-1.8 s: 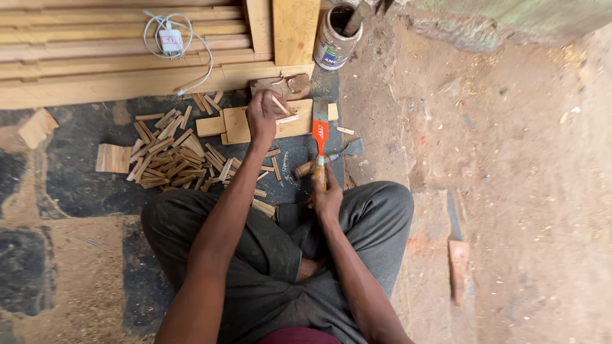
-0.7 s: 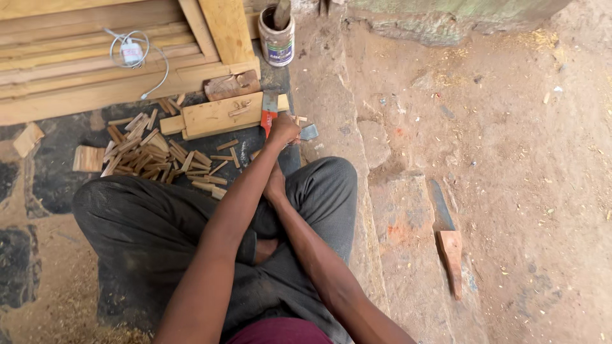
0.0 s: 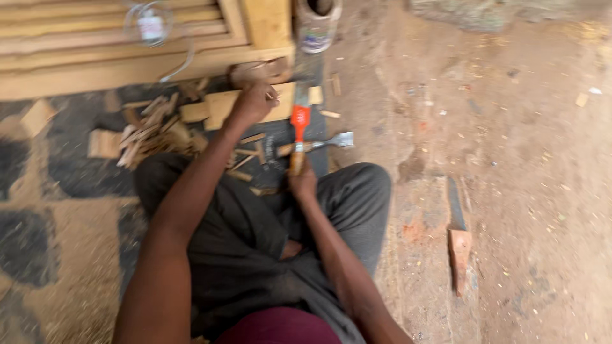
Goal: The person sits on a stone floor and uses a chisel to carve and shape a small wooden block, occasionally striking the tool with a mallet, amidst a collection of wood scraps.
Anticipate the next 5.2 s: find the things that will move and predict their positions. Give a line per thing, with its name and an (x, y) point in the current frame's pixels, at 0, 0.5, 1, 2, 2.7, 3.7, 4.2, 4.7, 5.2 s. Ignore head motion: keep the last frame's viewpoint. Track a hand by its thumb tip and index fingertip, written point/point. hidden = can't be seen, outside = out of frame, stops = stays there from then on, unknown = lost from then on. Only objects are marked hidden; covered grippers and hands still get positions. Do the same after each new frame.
left hand: (284, 99)/(280, 93) (238, 142)/(236, 140) (227, 132)/(224, 131) (263, 104)/(265, 91) (260, 128)/(257, 128) (249, 136)/(252, 129) (244, 139)/(244, 135) (254, 109)/(247, 109) (227, 100)/(222, 87)
right hand: (283, 160)/(303, 140) (296, 161)/(309, 149) (292, 159)/(306, 147) (297, 162)/(312, 149) (299, 162)/(314, 148) (292, 158)/(306, 145) (290, 157)/(304, 145) (291, 160)/(306, 147) (297, 159)/(307, 147)

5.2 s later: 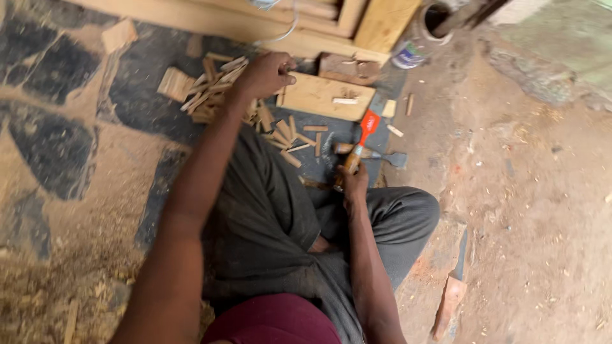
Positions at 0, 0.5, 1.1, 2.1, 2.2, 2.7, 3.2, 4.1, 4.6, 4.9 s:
orange-bladed chisel with wooden handle: (366, 133) (370, 135) (368, 137) (370, 135) (370, 135) (370, 135) (369, 139) (369, 139) (375, 144) (357, 137)
small wooden peg: hidden hidden hidden (365, 132) (373, 132) (342, 142) (330, 103) (343, 94) (342, 97) (344, 98)
thin wooden stick: hidden hidden hidden (342, 126) (335, 128) (315, 166) stops
left hand: (296, 82)/(294, 67) (273, 118)/(273, 109) (270, 131)/(269, 118) (338, 139)/(341, 132) (328, 141)/(329, 137) (340, 141)/(344, 133) (335, 104)/(335, 98) (343, 107)/(349, 94) (346, 113)/(333, 76) (345, 112)/(329, 69)
right hand: (337, 160)/(348, 152) (346, 169)/(355, 163) (341, 172)/(352, 166) (361, 135)/(359, 133) (366, 135)/(361, 137) (349, 142)/(346, 141) (369, 147)/(370, 142) (345, 176)/(366, 165) (349, 193)/(371, 174) (343, 187)/(362, 170)

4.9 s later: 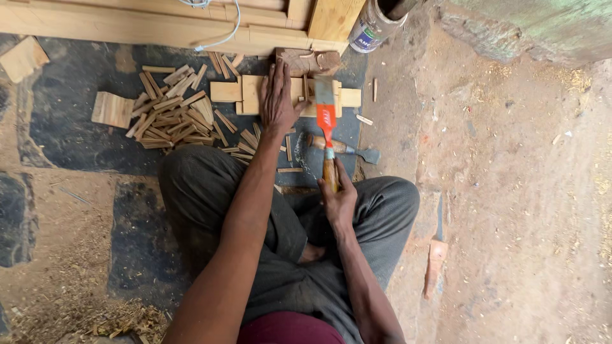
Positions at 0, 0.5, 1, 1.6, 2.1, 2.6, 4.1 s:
orange-bladed chisel with wooden handle: (328, 134) (320, 152) (316, 139) (315, 145) (313, 126) (316, 130) (330, 143)
left hand: (310, 101)/(284, 59) (303, 106)/(288, 63) (300, 102)/(286, 61) (299, 99)/(287, 60) (296, 100)/(284, 59) (301, 103)/(286, 61) (306, 102)/(282, 57)
right hand: (321, 181)/(337, 160) (324, 194)/(333, 181) (319, 179)/(328, 166) (316, 183)/(325, 170) (314, 168)/(321, 156) (314, 166)/(322, 154) (320, 179)/(333, 166)

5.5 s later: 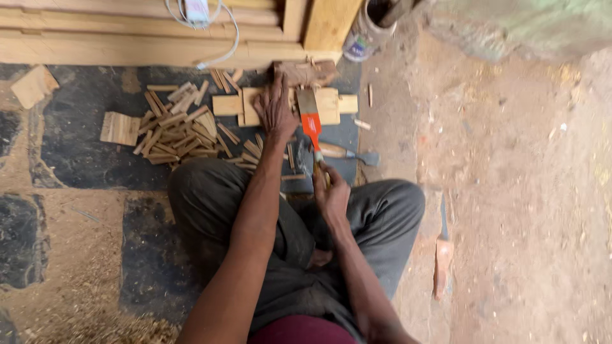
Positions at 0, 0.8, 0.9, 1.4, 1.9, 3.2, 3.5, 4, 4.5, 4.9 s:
orange-bladed chisel with wooden handle: (315, 139) (317, 134) (330, 141) (334, 144) (312, 142) (314, 141) (310, 133) (341, 132) (328, 135) (312, 142)
left hand: (297, 112)/(282, 73) (300, 112)/(283, 73) (304, 112)/(293, 77) (304, 111)/(300, 93) (293, 108)/(277, 71) (292, 109)/(277, 72) (290, 109)/(278, 73) (304, 109)/(290, 76) (302, 107)/(298, 89) (296, 107)/(277, 69)
right hand: (317, 178)/(323, 169) (320, 174)/(326, 163) (328, 179)/(337, 166) (325, 186)/(337, 168) (315, 185)/(323, 169) (320, 184)/(326, 174) (317, 174)/(323, 164) (338, 173)/(345, 161) (326, 175)/(335, 162) (315, 183)/(323, 167)

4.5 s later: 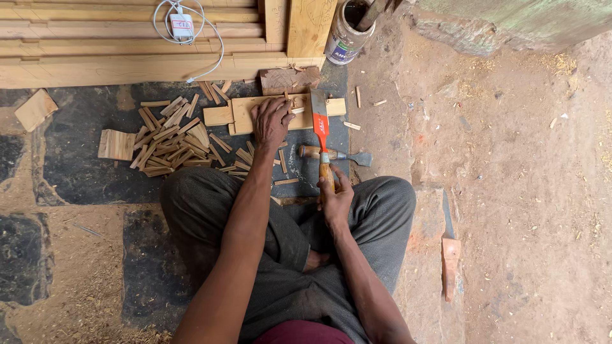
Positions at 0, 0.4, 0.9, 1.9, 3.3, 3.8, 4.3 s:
orange-bladed chisel with wooden handle: (322, 140) (307, 147) (308, 159) (301, 141) (302, 137) (305, 135) (328, 136)
left hand: (295, 114)/(290, 97) (290, 115)/(269, 79) (287, 118)/(272, 83) (273, 117)/(272, 84) (274, 113)/(271, 82) (287, 113)/(273, 82) (297, 114)/(289, 98)
right hand: (323, 179)/(331, 166) (312, 187)/(319, 171) (314, 195)/(320, 182) (310, 180)/(311, 170) (310, 173)/(316, 163) (318, 174)/(320, 161) (331, 177)/(337, 163)

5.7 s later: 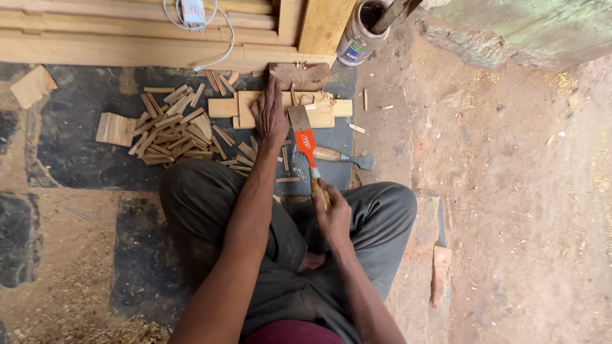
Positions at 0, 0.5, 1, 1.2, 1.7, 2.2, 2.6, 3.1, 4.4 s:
orange-bladed chisel with wooden handle: (309, 154) (301, 134) (337, 141) (323, 141) (322, 137) (324, 136) (323, 136) (324, 137) (314, 148)
small wooden peg: (293, 96) (292, 96) (291, 97) (289, 93) (296, 88) (297, 86) (294, 86) (292, 83) (287, 95)
left hand: (281, 109)/(276, 75) (274, 101)/(273, 71) (294, 104)/(297, 92) (282, 79)/(287, 80) (300, 82)/(298, 67) (302, 85)/(298, 61) (299, 83)/(297, 66) (295, 79)/(289, 61) (295, 108)/(294, 99)
right hand: (317, 192)/(322, 179) (307, 168)/(315, 157) (331, 178)/(341, 167) (318, 177)/(326, 168) (314, 172)/(324, 162) (316, 171)/(325, 161) (316, 172)/(326, 161) (315, 171)/(326, 161) (306, 186)/(319, 173)

